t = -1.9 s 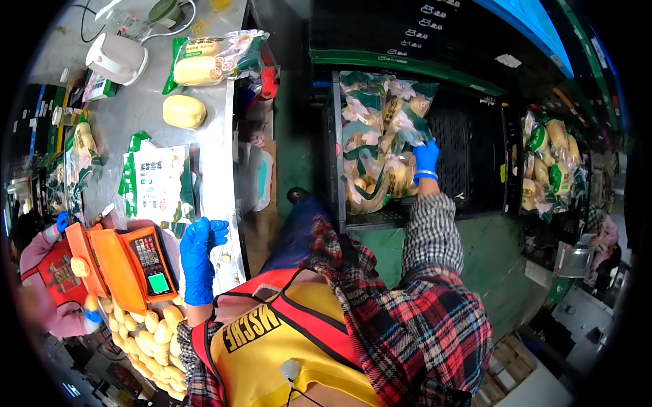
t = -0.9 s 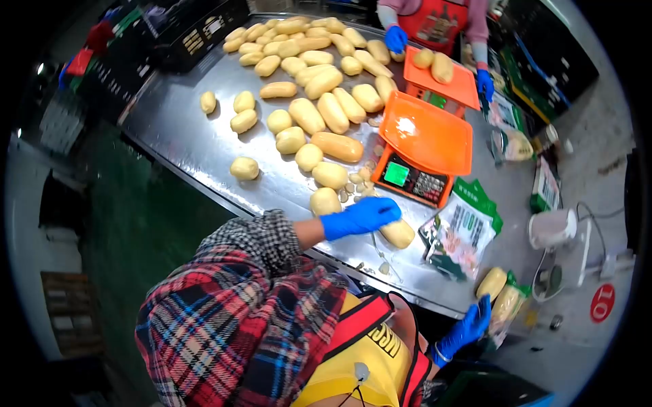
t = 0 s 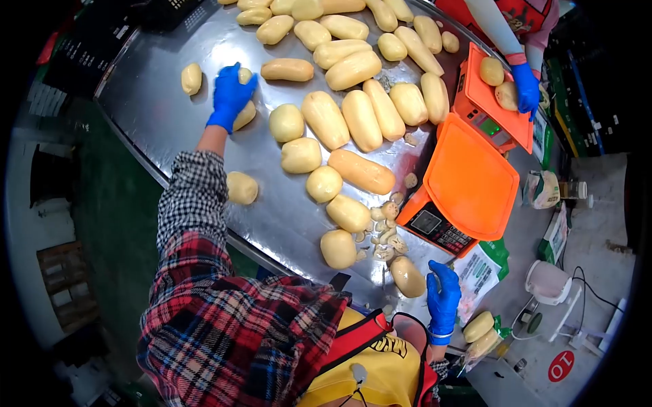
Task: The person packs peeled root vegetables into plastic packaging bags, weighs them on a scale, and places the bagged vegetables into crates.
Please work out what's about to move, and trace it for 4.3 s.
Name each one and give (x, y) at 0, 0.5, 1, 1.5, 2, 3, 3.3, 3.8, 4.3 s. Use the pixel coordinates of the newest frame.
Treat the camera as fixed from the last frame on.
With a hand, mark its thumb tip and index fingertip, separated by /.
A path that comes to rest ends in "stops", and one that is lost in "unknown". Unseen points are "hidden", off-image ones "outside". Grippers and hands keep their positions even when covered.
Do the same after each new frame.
large peeled root vegetable: (325, 119) (333, 126) (425, 224) (430, 223) (433, 249) (459, 338) (457, 345) (446, 328) (465, 325)
green-printed plastic packaging bag: (477, 273) (477, 273) (477, 273) (477, 273) (477, 273) (477, 273) (474, 270) (480, 279) (497, 299)
left hand: (261, 81)/(244, 65) (317, 131)/(332, 107) (419, 201)/(447, 200) (376, 186)/(405, 199) (414, 197)/(429, 203) (439, 311)/(455, 303) (435, 292)/(442, 286) (457, 298)/(454, 294) (464, 326)/(469, 323)
right hand: (430, 276)/(433, 264) (419, 268)/(424, 254) (396, 220)/(432, 177) (395, 243)/(435, 204) (414, 274)/(431, 226) (449, 349)/(451, 330) (446, 350)/(449, 337) (433, 334)/(447, 326) (467, 323)/(464, 315)

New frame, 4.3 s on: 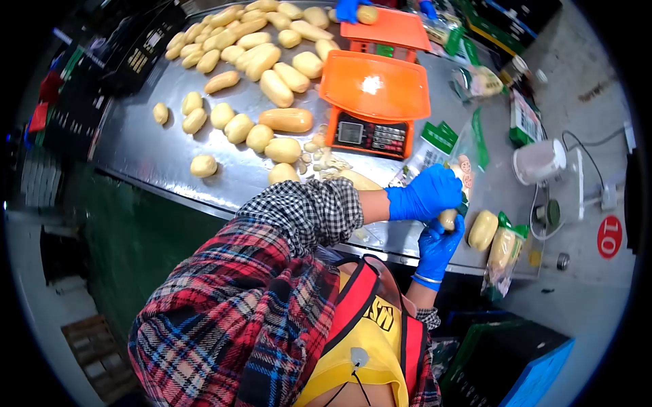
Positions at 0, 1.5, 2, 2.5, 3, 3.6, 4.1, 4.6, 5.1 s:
large peeled root vegetable: (449, 214) (424, 89) (424, 87) (424, 87) (424, 87) (424, 87) (416, 78) (395, 73) (390, 70)
green-printed plastic packaging bag: (465, 168) (425, 103) (428, 106) (428, 106) (428, 106) (414, 90) (413, 97) (396, 96) (387, 78)
short peeled root vegetable: (161, 113) (156, 112) (165, 127) (339, 168) (440, 170) (413, 104) (402, 88) (374, 78) (363, 79)
left hand: (446, 212)/(449, 206) (164, 110)/(140, 114) (164, 119)/(162, 116) (326, 181)/(352, 153) (410, 136)/(405, 155) (394, 132)/(394, 137) (407, 137)/(401, 145) (396, 148)/(392, 152) (414, 105)/(410, 96)
right hand: (454, 214)/(446, 208) (426, 122)/(436, 113) (418, 178)/(420, 176) (371, 177)/(357, 172) (440, 182)/(441, 169) (403, 126)/(410, 120) (404, 132)/(415, 101) (395, 122)/(401, 96) (366, 107)/(362, 88)

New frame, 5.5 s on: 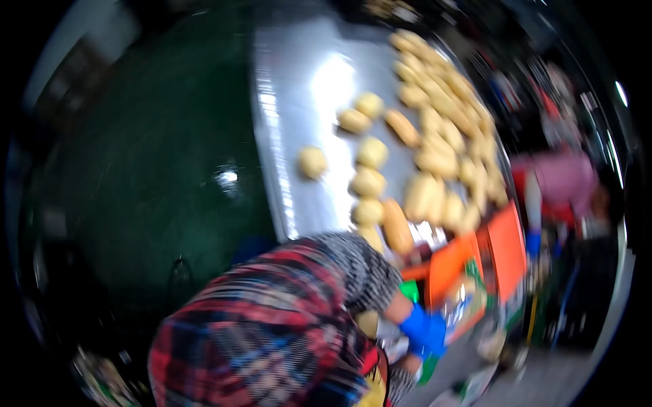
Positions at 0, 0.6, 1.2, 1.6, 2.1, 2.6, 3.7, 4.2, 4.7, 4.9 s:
large peeled root vegetable: (470, 302) (471, 301) outside outside (180, 384) hidden hidden hidden hidden hidden
green-printed plastic packaging bag: (461, 300) (455, 302) (476, 322) outside (187, 398) (211, 381) hidden hidden hidden hidden
short peeled root vegetable: (457, 287) (462, 281) (343, 402) outside (190, 396) hidden hidden hidden hidden hidden
large peeled root vegetable: (419, 196) (419, 196) (419, 196) (419, 196) (419, 196) (419, 196) (419, 196) (409, 214) (404, 316) (395, 346)
left hand: (443, 342)/(440, 338) (367, 329)/(363, 324) (474, 337)/(465, 335) outside outside (212, 403)/(215, 403) (379, 209)/(380, 178) (408, 217)/(426, 203) (399, 327)/(431, 307) (399, 325)/(398, 331)
right hand: (427, 296)/(438, 287) (366, 364)/(382, 360) (290, 386)/(304, 391) outside (175, 403)/(179, 403) (202, 378)/(205, 378) (342, 323)/(359, 318) (347, 320)/(365, 316) (371, 323)/(400, 312) (372, 346)/(401, 346)

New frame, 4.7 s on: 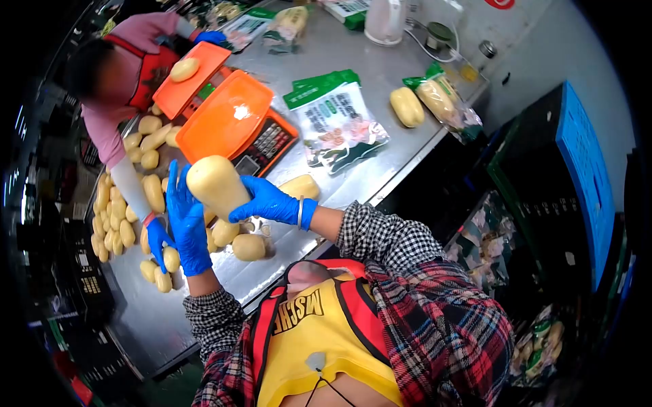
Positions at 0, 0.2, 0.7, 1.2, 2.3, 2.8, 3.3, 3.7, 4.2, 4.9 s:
large peeled root vegetable: (218, 186) (259, 172) (411, 143) (359, 141) (316, 132) (238, 115) (232, 101) (231, 100) (229, 115) (224, 116)
green-printed plastic packaging bag: (334, 120) (334, 120) (333, 115) (334, 110) (274, 97) (236, 118) (238, 110) (247, 107) (238, 122) (230, 118)
medium oblong peeled root vegetable: (300, 188) (300, 188) (300, 188) (300, 188) (300, 188) (300, 188) (300, 188) (300, 188) (299, 192) (273, 135)
left hand: (200, 206)/(192, 170) (227, 187)/(249, 174) (342, 163)/(339, 150) (338, 143)/(337, 144) (300, 131)/(299, 125) (262, 149)/(244, 124) (278, 143)/(251, 115) (182, 243)/(171, 240) (209, 241)/(199, 234) (213, 128)/(196, 130)
right hand: (233, 219)/(226, 186) (265, 200)/(265, 160) (400, 163)/(410, 144) (363, 163)/(369, 137) (322, 121)/(312, 122) (263, 118)/(258, 115) (248, 107)/(246, 100) (248, 108)/(244, 100) (323, 198)/(302, 173) (293, 121)/(279, 132)

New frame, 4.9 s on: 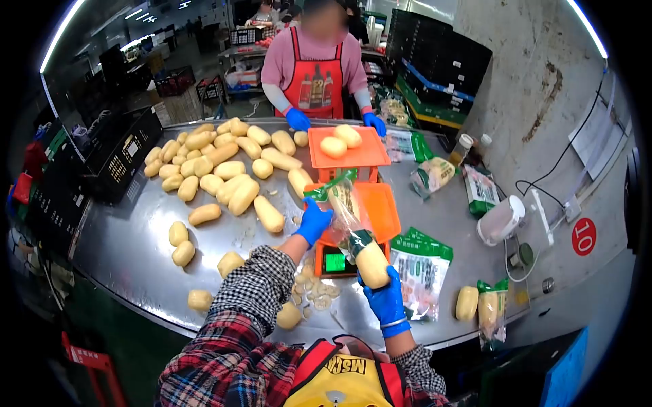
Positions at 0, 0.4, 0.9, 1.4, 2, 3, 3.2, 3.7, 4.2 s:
large peeled root vegetable: (344, 209) (372, 202) (370, 197) stops
green-printed plastic packaging bag: (347, 216) (376, 212) (382, 202) (385, 197) (386, 195) (377, 204) (374, 206) (365, 209) (364, 211)
medium oblong peeled root vegetable: (372, 265) (395, 266) (390, 253) (386, 237) (376, 219) (367, 202) (363, 205) (352, 203) (346, 201)
left hand: (331, 210)/(317, 197) (361, 189)/(359, 168) (388, 232)/(376, 192) (384, 243)/(395, 217) (369, 228)/(382, 200) (360, 242)/(370, 212) (351, 250)/(354, 219) (344, 259)/(345, 228) (346, 263)/(346, 230)
right hand: (391, 268)/(374, 263) (402, 274)/(396, 264) (395, 259)/(387, 251) (385, 243)/(381, 237) (370, 233)/(373, 221) (359, 227)/(377, 208) (357, 228)/(378, 206) (348, 224)/(359, 206) (340, 228)/(347, 212)

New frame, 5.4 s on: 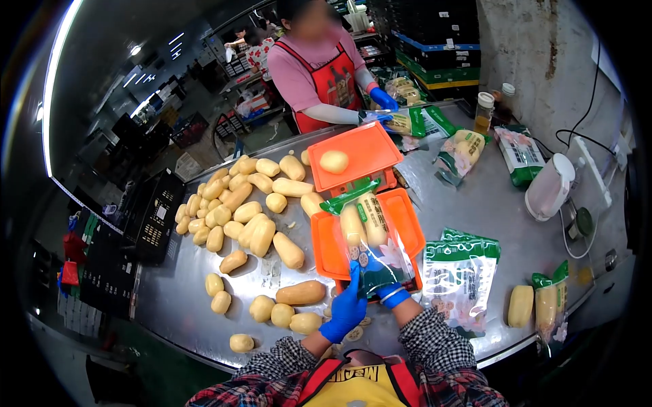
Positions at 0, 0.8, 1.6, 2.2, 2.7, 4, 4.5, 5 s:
large peeled root vegetable: (373, 220) (373, 220) (373, 220) (492, 369) hidden hidden hidden hidden
green-printed plastic packaging bag: (371, 237) (368, 237) (367, 246) (482, 387) hidden hidden hidden hidden
medium oblong peeled root vegetable: (352, 227) (349, 227) (349, 227) (494, 344) hidden hidden hidden hidden
left hand: (360, 299)/(354, 266) (363, 301)/(354, 267) (342, 280)/(367, 287) (451, 393)/(474, 375) unknown
right hand: (356, 264)/(353, 256) (360, 264)/(364, 255) (384, 342)/(383, 335) outside unknown

